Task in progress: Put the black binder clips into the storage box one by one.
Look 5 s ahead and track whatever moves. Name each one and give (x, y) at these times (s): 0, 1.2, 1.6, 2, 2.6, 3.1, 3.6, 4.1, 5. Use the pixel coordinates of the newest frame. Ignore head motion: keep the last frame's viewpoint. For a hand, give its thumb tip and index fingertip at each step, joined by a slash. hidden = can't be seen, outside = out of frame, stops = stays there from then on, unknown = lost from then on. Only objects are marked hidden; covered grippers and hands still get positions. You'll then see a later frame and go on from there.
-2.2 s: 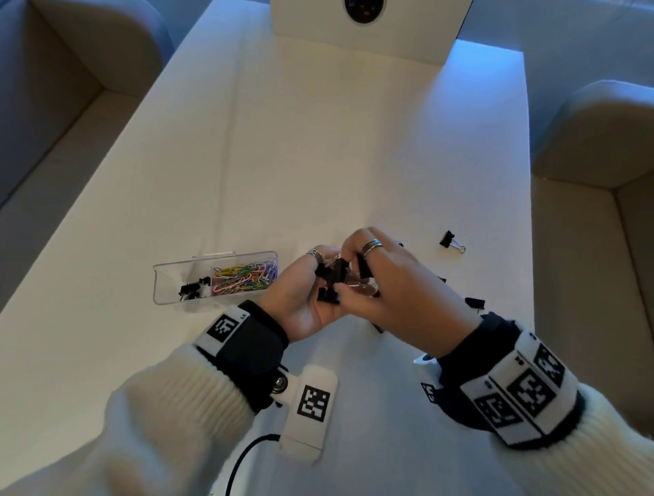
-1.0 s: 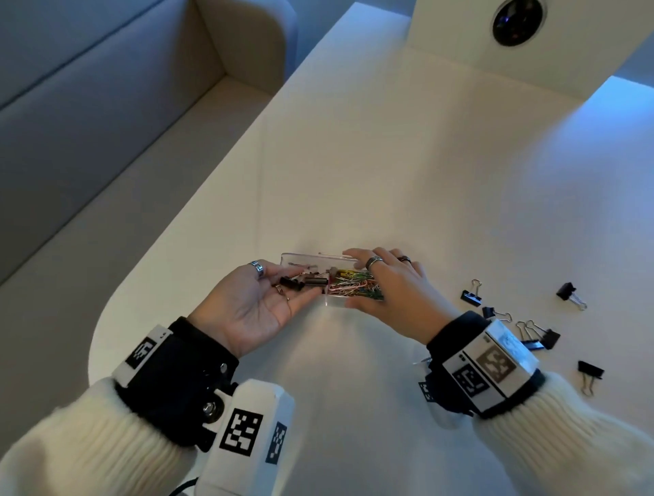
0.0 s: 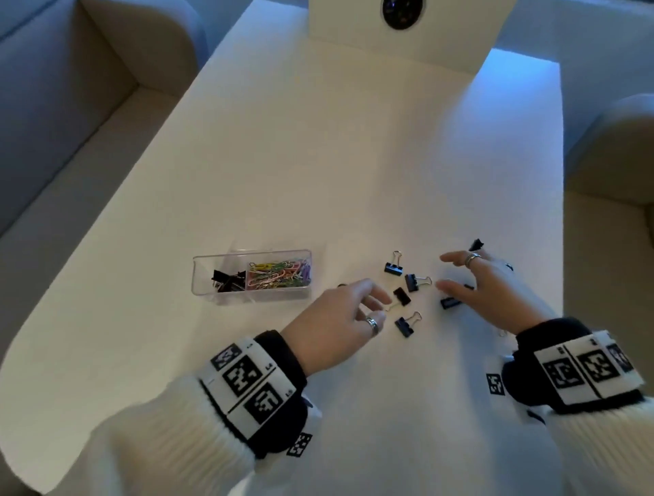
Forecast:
black binder clip: (407, 325) (407, 325) (407, 325) (410, 319) (377, 299) hidden hidden hidden hidden
black binder clip: (464, 293) (464, 293) (467, 292) (474, 306) (451, 284) hidden hidden hidden hidden
left hand: (386, 310)/(394, 298) (392, 297)/(405, 290) (427, 333)/(420, 312) (414, 321)/(415, 296) (395, 268)/(397, 285) (341, 263)/(366, 258) (212, 255)/(240, 245) (178, 267)/(206, 257) (398, 288)/(406, 276)
right hand: (435, 283)/(439, 257) (509, 301)/(491, 285) (454, 296)/(463, 285) (456, 310)/(464, 297) (431, 288)/(437, 271) (317, 292)/(312, 273) (273, 287)/(272, 238) (277, 282)/(268, 240) (434, 315)/(434, 283)

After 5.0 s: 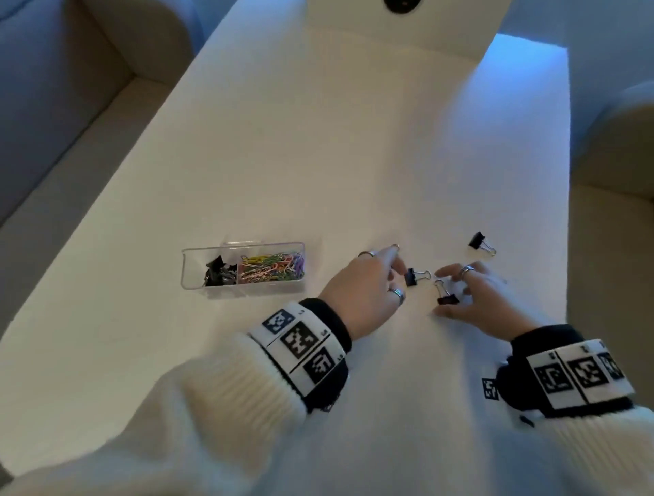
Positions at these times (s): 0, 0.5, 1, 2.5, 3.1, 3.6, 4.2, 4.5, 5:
clear plastic storage box: (244, 268) (244, 268) (244, 268) (244, 268) (244, 268) (244, 268) (234, 269) (234, 271) (223, 272)
black binder clip: (414, 277) (414, 277) (414, 277) (429, 254) hidden hidden hidden hidden hidden
black binder clip: (447, 297) (467, 311) (484, 304) hidden hidden hidden hidden hidden hidden
black binder clip: (480, 242) (480, 242) (480, 242) hidden (342, 205) hidden hidden hidden hidden
left hand: (395, 282)/(403, 269) (386, 268)/(398, 254) (391, 268)/(391, 263) (428, 249)/(432, 254) (345, 213)/(380, 214) (216, 216)/(231, 223) (168, 248)/(216, 261) (172, 265)/(177, 248) (207, 288)/(216, 250)
right hand: (432, 310)/(433, 277) (459, 311)/(451, 296) (476, 283)/(480, 281) (469, 250)/(476, 249) (322, 222)/(330, 198) (203, 207)/(215, 188) (247, 279)/(254, 230) (247, 278)/(255, 229) (229, 274)/(238, 277)

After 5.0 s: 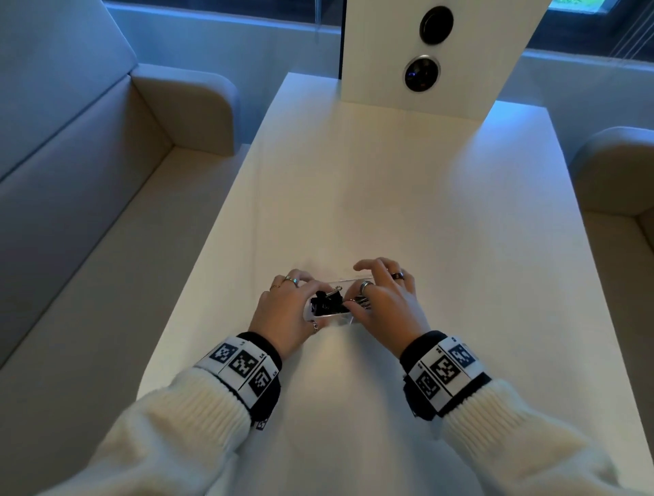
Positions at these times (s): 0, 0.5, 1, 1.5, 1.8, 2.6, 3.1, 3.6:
clear plastic storage box: (342, 303) (340, 303) (334, 303) (341, 303) (340, 302) (365, 303) (419, 286) (416, 279)
left hand: (331, 318)/(331, 286) (324, 316)/(328, 294) (321, 320)/(322, 302) (325, 317)/(316, 286) (330, 317)/(316, 275) (337, 318)/(339, 281) (400, 296)/(395, 262) (405, 284)/(398, 252)
right hand: (346, 305)/(352, 306) (351, 287)/(357, 291) (341, 291)/(346, 296) (331, 284)/(331, 287) (329, 297)/(328, 300) (392, 313)/(392, 281) (457, 296)/(456, 262) (464, 285)/(457, 257)

